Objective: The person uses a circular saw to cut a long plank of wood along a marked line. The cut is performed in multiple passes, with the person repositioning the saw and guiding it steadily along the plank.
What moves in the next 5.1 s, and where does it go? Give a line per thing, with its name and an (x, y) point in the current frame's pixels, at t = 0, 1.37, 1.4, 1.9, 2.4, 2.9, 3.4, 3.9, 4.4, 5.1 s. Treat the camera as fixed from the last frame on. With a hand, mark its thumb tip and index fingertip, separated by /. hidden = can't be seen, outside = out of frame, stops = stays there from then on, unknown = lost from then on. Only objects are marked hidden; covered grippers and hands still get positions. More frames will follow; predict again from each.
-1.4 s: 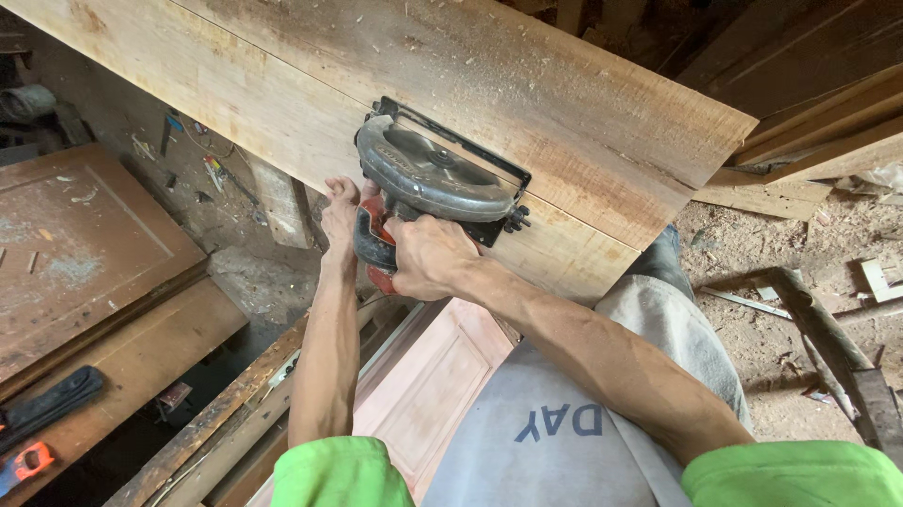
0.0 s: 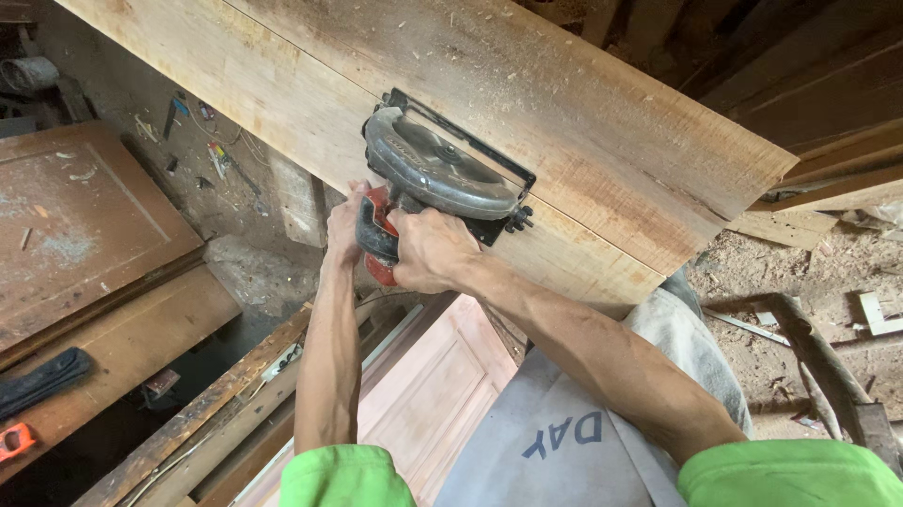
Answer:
red and grey circular saw: (435, 183) (406, 174) (405, 174) (402, 167) (395, 159) (383, 157) (373, 148) (363, 141) (351, 136) (341, 133)
left hand: (361, 182)/(378, 203) (319, 194)/(359, 191) (317, 195)/(359, 191) (306, 206)/(348, 188) (298, 218)/(341, 192) (311, 240)/(337, 200) (395, 237)/(412, 211) (418, 234)/(432, 211) (425, 234)/(436, 213) (430, 234)/(438, 214)
right hand: (398, 265)/(403, 236) (373, 257)/(377, 228) (373, 257)/(376, 228) (368, 249)/(370, 218) (360, 240)/(361, 213) (349, 233)/(349, 210) (342, 225)/(341, 207) (331, 221)/(328, 199) (319, 215)/(319, 195) (307, 211)/(305, 188)

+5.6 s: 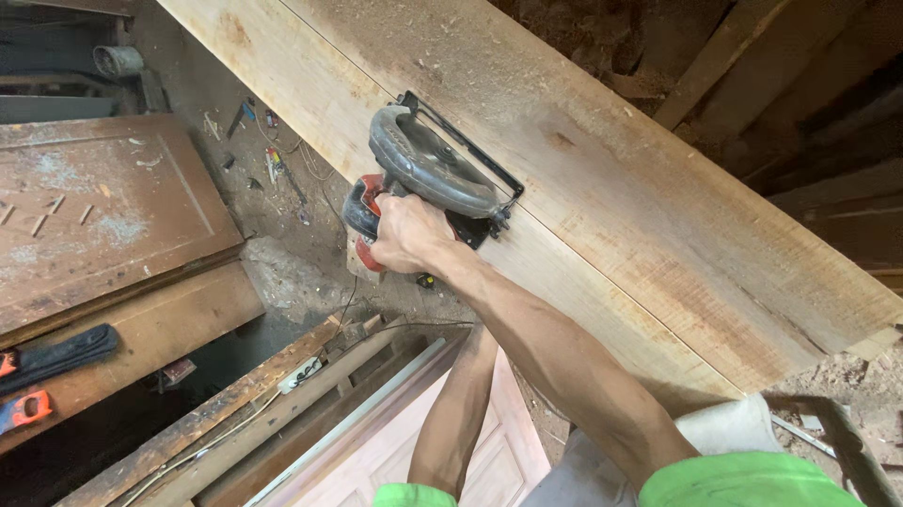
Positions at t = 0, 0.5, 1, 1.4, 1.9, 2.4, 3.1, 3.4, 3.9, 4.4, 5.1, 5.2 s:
red and grey circular saw: (427, 179) (412, 172) (399, 161) (398, 157) (398, 148) (397, 142) (382, 138) (374, 139) (373, 137) (368, 137) (376, 142) (380, 150)
left hand: (489, 273)/(494, 255) (494, 273)/(497, 255) (497, 274)/(497, 257) (494, 271)/(494, 254) (483, 270)/(480, 250) (486, 265)/(471, 245) (483, 271)/(478, 252) (487, 275)/(481, 255) (494, 283)/(483, 257) (495, 285)/(487, 262) (485, 278)/(474, 258) (484, 272)/(472, 252)
right hand: (384, 246)/(388, 223) (371, 237)/(373, 218) (347, 229)/(361, 207) (365, 224)/(362, 205) (359, 213)/(361, 207) (359, 209)/(356, 210) (342, 216)/(347, 210) (338, 222)/(341, 211) (337, 221)/(340, 210) (336, 218)/(332, 213) (330, 198)/(333, 191) (335, 200)/(339, 196)

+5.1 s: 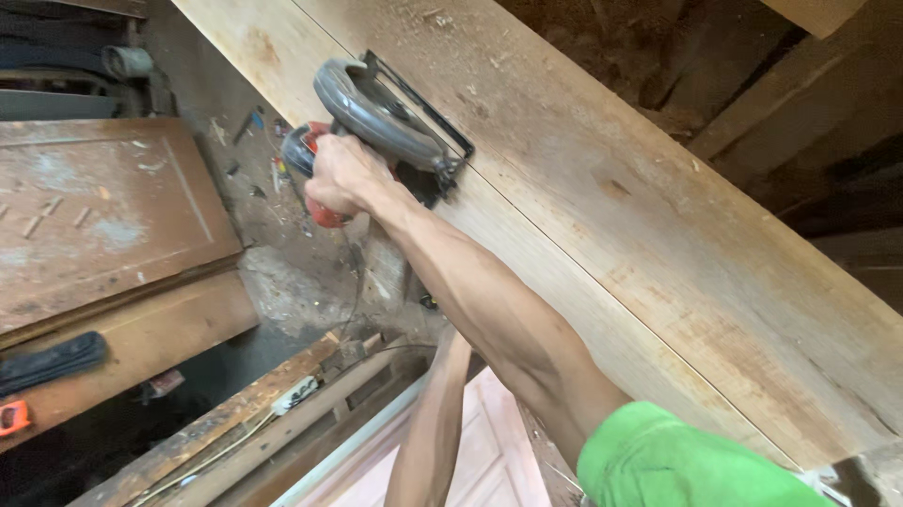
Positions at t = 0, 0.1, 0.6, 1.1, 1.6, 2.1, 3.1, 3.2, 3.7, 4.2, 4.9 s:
red and grey circular saw: (374, 135) (378, 144) (381, 190) (382, 188) (384, 165) (351, 137) (343, 159) (343, 157) (340, 154) (340, 152) (333, 144)
black power cord: hidden hidden (509, 292) (546, 266) (412, 273) (391, 237) hidden hidden hidden hidden hidden
left hand: (484, 282)/(474, 262) (482, 276)/(471, 257) (486, 294)/(474, 276) (513, 341)/(511, 323) (331, 324)/(333, 323) (306, 201)/(296, 177) (331, 158)/(302, 129) (331, 156)/(303, 129) (331, 153)/(305, 131) (329, 150)/(307, 131) (322, 147)/(317, 138)
right hand: (326, 189)/(330, 184) (331, 193)/(336, 189) (362, 211)/(359, 197) (372, 198)/(371, 175) (364, 172)/(367, 149) (330, 163)/(341, 143) (308, 202)/(315, 179) (309, 201)/(316, 181) (309, 196)/(314, 176) (307, 193)/(312, 176) (304, 183)/(307, 169)

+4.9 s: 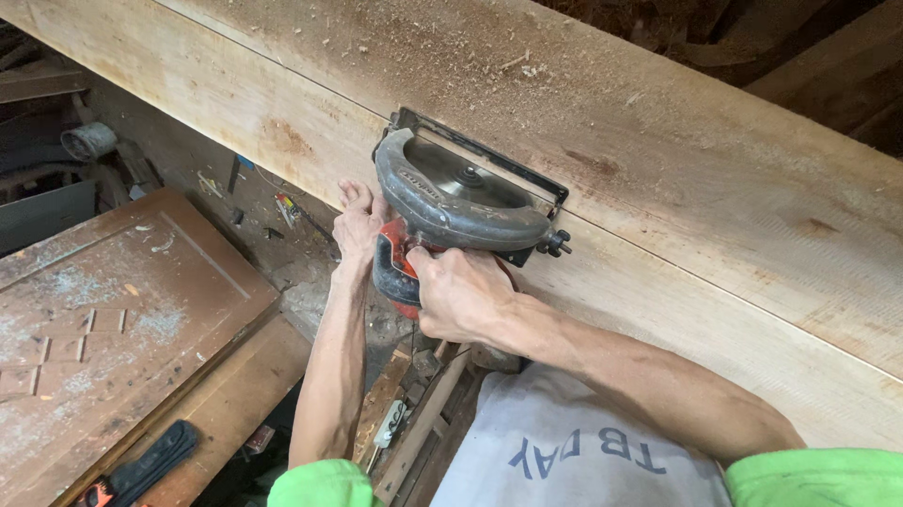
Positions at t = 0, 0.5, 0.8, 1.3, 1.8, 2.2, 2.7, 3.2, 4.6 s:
red and grey circular saw: (457, 214) (454, 213) (447, 210) (435, 201) (428, 192) (425, 191) (427, 194) (429, 192) (402, 177)
left hand: (383, 196)/(364, 182) (389, 201)/(373, 185) (378, 191)/(380, 205) (372, 190)/(376, 215) (368, 198)/(379, 213) (358, 212)/(368, 203) (344, 228)/(351, 218) (350, 261)/(375, 230) (395, 268)/(408, 249)
right hand: (438, 296)/(427, 266) (429, 293)/(425, 266) (413, 291)/(416, 264) (411, 277)/(408, 256) (382, 275)/(396, 246) (390, 276)/(393, 246) (399, 280)/(394, 253) (390, 280)/(391, 247) (374, 273)/(371, 242)

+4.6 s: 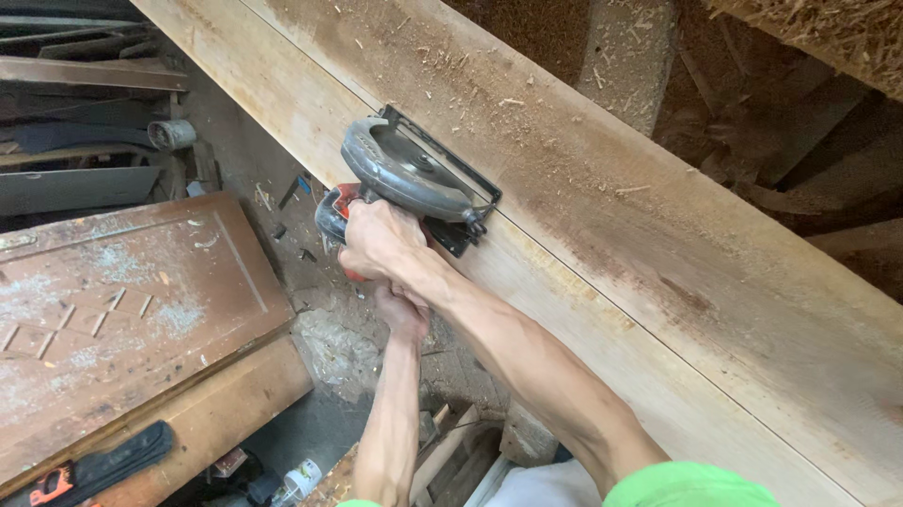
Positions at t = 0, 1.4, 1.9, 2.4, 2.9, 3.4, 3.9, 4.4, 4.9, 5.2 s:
red and grey circular saw: (405, 186) (390, 171) (374, 205) (417, 174) (451, 152) (443, 177) (447, 165) (449, 171) (443, 171) (437, 171)
black power cord: hidden hidden (512, 324) (496, 322) (488, 303) (510, 307) (510, 307) (510, 307) hidden hidden
left hand: (389, 273)/(405, 259) (463, 282)/(461, 273) (500, 279)/(446, 270) (483, 348)/(472, 302) (460, 301)/(454, 276) (392, 173)/(364, 154) (417, 158)/(359, 126) (406, 168)/(351, 128) (404, 168)/(352, 131) (400, 169)/(353, 138)
right hand: (360, 257)/(366, 233) (344, 222)/(349, 210) (354, 216)/(350, 195) (396, 177)/(407, 145) (442, 162)/(448, 126) (444, 201)/(437, 169) (435, 224)/(427, 192) (412, 242)/(411, 202) (412, 240)/(409, 207) (405, 239)/(404, 209)

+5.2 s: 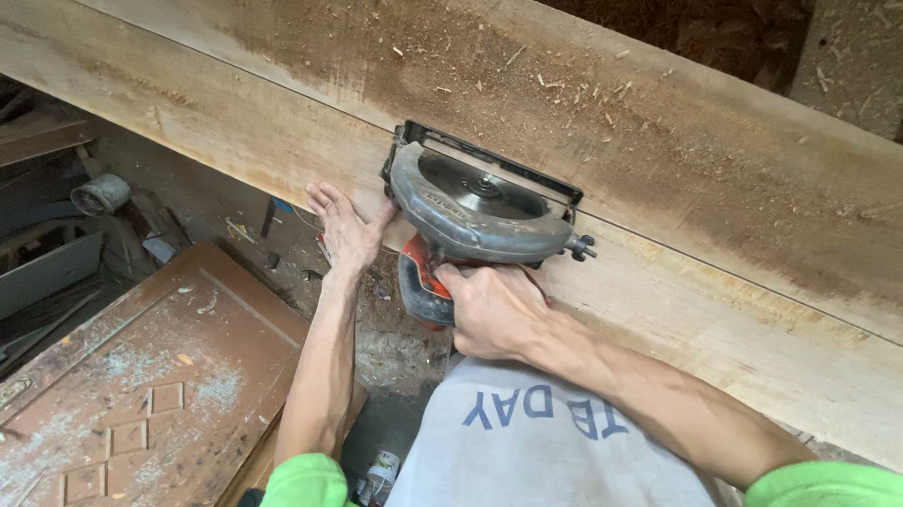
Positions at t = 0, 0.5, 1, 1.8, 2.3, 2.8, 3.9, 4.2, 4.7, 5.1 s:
red and grey circular saw: (473, 223) (447, 200) (382, 162) (277, 106) (251, 94) (236, 92) (228, 92) (227, 92) (213, 92) (207, 107)
left hand: (392, 205)/(319, 184) (343, 207)/(347, 194) (318, 235)/(335, 214) (326, 213)/(339, 193) (324, 186)/(338, 171) (331, 187)/(345, 173) (331, 180)/(345, 169) (334, 178)/(348, 168) (348, 171)/(345, 166) (364, 168)/(334, 161)
right hand: (470, 318)/(449, 279) (418, 292)/(418, 259) (360, 255)/(350, 226) (251, 191)/(249, 177) (228, 177)/(227, 161) (219, 178)/(216, 159) (216, 179)/(213, 159) (213, 172)/(209, 156) (204, 169)/(200, 156) (208, 165)/(195, 150)

